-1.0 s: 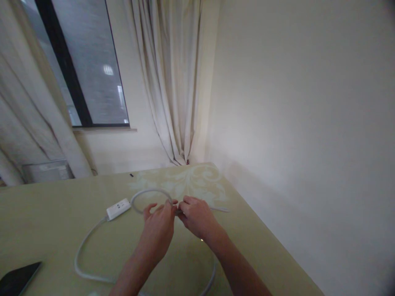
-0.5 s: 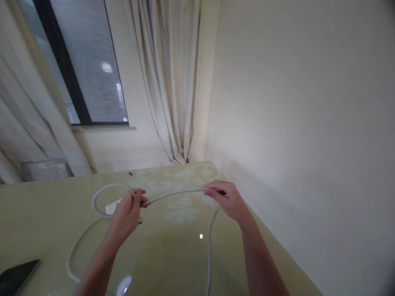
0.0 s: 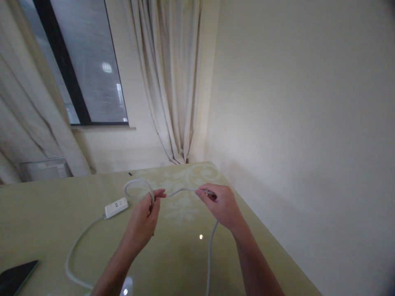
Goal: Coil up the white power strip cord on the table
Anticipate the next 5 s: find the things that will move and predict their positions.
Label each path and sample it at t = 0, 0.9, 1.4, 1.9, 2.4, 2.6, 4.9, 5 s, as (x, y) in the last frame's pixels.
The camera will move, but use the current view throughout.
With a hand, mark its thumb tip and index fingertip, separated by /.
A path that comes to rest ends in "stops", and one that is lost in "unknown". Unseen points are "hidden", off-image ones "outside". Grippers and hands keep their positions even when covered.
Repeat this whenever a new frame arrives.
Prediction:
white power strip with cord: (149, 204) (143, 219) (152, 223) (163, 226) (165, 211) (166, 209) (132, 188) (136, 183)
left hand: (161, 197)/(164, 193) (145, 186)/(143, 193) (178, 214)/(176, 226) outside/(164, 295) (144, 199)/(145, 199) (138, 206)/(139, 206) (35, 196)/(35, 213) (58, 196)/(50, 207)
right hand: (197, 191)/(197, 194) (190, 204)/(187, 202) (207, 185)/(201, 176) (203, 184)/(199, 179) (200, 193)/(193, 188) (205, 182)/(202, 184) (219, 151)/(219, 158) (217, 141)/(217, 145)

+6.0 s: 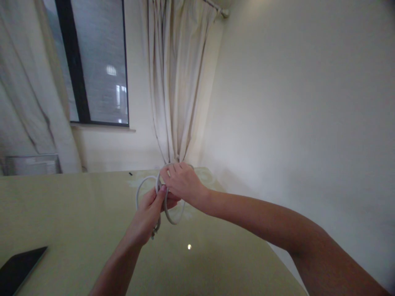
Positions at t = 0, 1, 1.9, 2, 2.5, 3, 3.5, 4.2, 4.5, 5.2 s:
white power strip with cord: (163, 199) (170, 198) (175, 206) (178, 221) (191, 219) (204, 244) (198, 233) (191, 233) stops
left hand: (170, 185)/(169, 194) (160, 181)/(155, 190) (152, 184)/(159, 188) (160, 185)/(165, 191) (169, 203)/(176, 209) (159, 192)/(155, 199) (169, 210)/(169, 213) (177, 210)/(173, 200) (174, 208)/(172, 215) (180, 218)/(170, 226)
right hand: (166, 176)/(165, 172) (184, 187)/(190, 194) (193, 196)/(192, 209) (194, 202)/(194, 213) (214, 197)/(209, 207) (217, 223)/(224, 234) (218, 199)/(216, 209) (211, 198)/(206, 209) (212, 197)/(202, 205) (216, 197)/(206, 201)

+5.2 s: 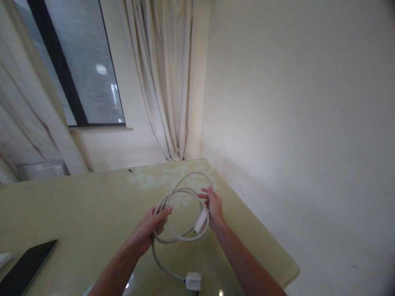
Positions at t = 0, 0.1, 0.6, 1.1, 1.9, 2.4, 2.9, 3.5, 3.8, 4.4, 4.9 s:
white power strip with cord: (183, 222) (180, 220) (171, 219) (168, 213) (170, 204) (163, 195) (190, 207) (192, 207) (191, 205) (198, 182) (198, 183)
left hand: (172, 208)/(164, 215) (163, 202)/(156, 214) (154, 187)/(150, 207) (147, 188)/(156, 207) (152, 209)/(149, 216) (154, 196)/(155, 202) unknown
right hand: (209, 185)/(201, 190) (209, 186)/(202, 190) (199, 190)/(191, 185) (172, 193)/(175, 177) (183, 161)/(189, 172) (186, 169)/(188, 181) (206, 190)/(208, 199) (179, 231)/(179, 209) (184, 219)/(177, 206) (190, 189)/(191, 175) (164, 226)/(161, 214)

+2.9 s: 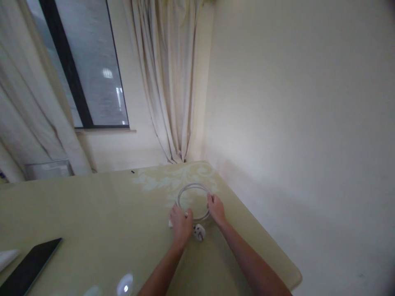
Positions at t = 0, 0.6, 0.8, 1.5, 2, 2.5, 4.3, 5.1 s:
white power strip with cord: (191, 209) (193, 209) (192, 208) (199, 185) (199, 185) (199, 185) (188, 193) (158, 237)
right hand: (207, 192)/(209, 202) (179, 233)/(180, 211) (185, 221)/(178, 208) (191, 192)/(192, 178) (165, 227)/(162, 215) (167, 219)/(163, 223) (188, 202)/(185, 200) (172, 235)/(171, 213)

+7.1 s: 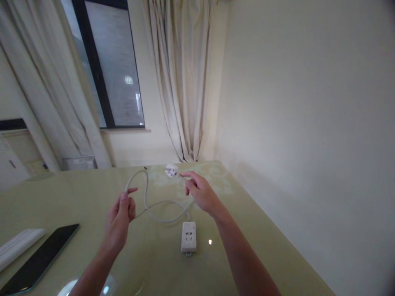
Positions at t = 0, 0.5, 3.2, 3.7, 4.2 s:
white power strip with cord: (169, 209) (178, 200) (162, 205) (164, 204) (152, 216)
left hand: (127, 193)/(136, 191) (187, 203)/(186, 219) (173, 185)/(170, 184) (173, 185)/(176, 186) (175, 196)/(182, 195)
right hand: (186, 180)/(179, 177) (180, 180)/(188, 169) (172, 188)/(167, 186) (180, 177)/(176, 188) unknown

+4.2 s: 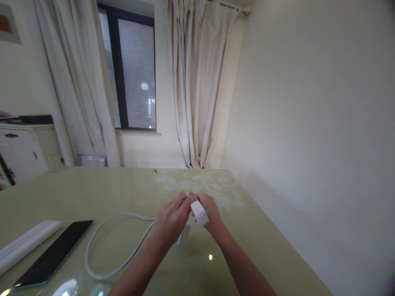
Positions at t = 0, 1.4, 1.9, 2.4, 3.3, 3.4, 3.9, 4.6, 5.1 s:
white power strip with cord: (167, 222) (155, 238) (194, 221) (180, 227) (179, 234) (186, 233) (186, 237) (178, 230) (182, 232)
left hand: (190, 204)/(196, 203) (169, 180)/(168, 188) unknown

